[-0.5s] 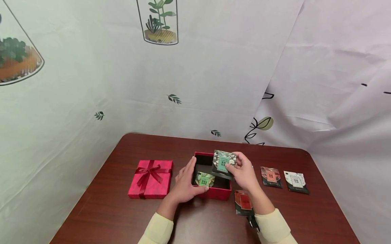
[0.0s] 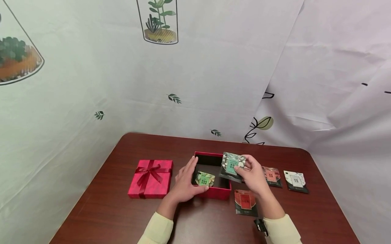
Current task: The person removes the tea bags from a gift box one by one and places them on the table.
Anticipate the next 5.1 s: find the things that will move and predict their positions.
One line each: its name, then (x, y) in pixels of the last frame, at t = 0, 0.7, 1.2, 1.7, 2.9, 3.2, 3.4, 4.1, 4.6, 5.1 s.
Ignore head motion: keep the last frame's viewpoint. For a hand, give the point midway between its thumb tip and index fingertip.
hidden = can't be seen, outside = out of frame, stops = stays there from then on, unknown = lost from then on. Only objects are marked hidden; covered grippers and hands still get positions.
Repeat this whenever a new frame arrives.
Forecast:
teal and black tea bag packet: (232, 167) (246, 170) (253, 174) (258, 179) (271, 194) (273, 196) (273, 197) (274, 201) stops
right hand: (235, 164) (249, 169) (256, 172) (261, 178) (274, 190) (275, 192) (276, 193) (277, 198) (279, 201) (280, 201)

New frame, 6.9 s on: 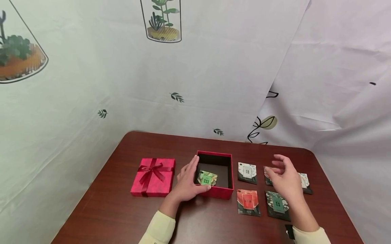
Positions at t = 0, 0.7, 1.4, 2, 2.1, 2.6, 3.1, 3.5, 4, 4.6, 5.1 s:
right hand: (270, 162) (252, 160) (235, 166) (223, 171) (221, 172) (214, 174) (209, 177) (207, 177) (204, 178) stops

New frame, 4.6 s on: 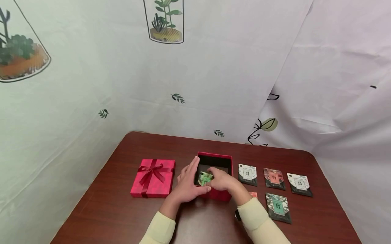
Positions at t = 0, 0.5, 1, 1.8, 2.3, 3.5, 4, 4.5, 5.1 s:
lime green and black tea bag packet: (205, 180) (205, 179) (205, 180) (205, 180) (204, 180) (204, 179) (204, 176) (207, 174) (211, 171)
right hand: (203, 180) (203, 180) (203, 177) (203, 176) (202, 178) (202, 180) (205, 176) (207, 172) (212, 169)

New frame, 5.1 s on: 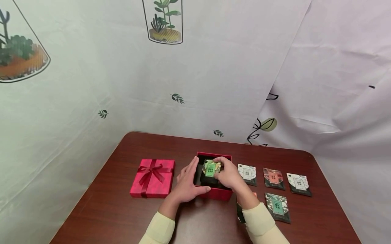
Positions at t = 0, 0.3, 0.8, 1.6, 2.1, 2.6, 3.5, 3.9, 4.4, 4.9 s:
lime green and black tea bag packet: (210, 171) (212, 171) (214, 170) (220, 167) (228, 169) (231, 170) (238, 172) (242, 174) (247, 175) (252, 178)
right hand: (211, 170) (213, 169) (215, 169) (222, 166) (231, 167) (234, 169) (242, 171) (246, 172) (251, 173) (257, 176)

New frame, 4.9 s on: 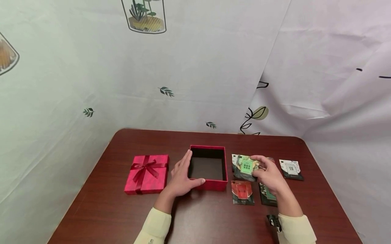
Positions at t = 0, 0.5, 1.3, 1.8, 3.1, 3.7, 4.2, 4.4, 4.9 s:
lime green and black tea bag packet: (246, 168) (253, 171) (267, 177) (271, 178) (280, 183) (285, 184) (289, 187) (290, 188) (295, 192)
right hand: (251, 165) (256, 169) (272, 176) (276, 177) (287, 182) (292, 183) (295, 185) (297, 186) (302, 190)

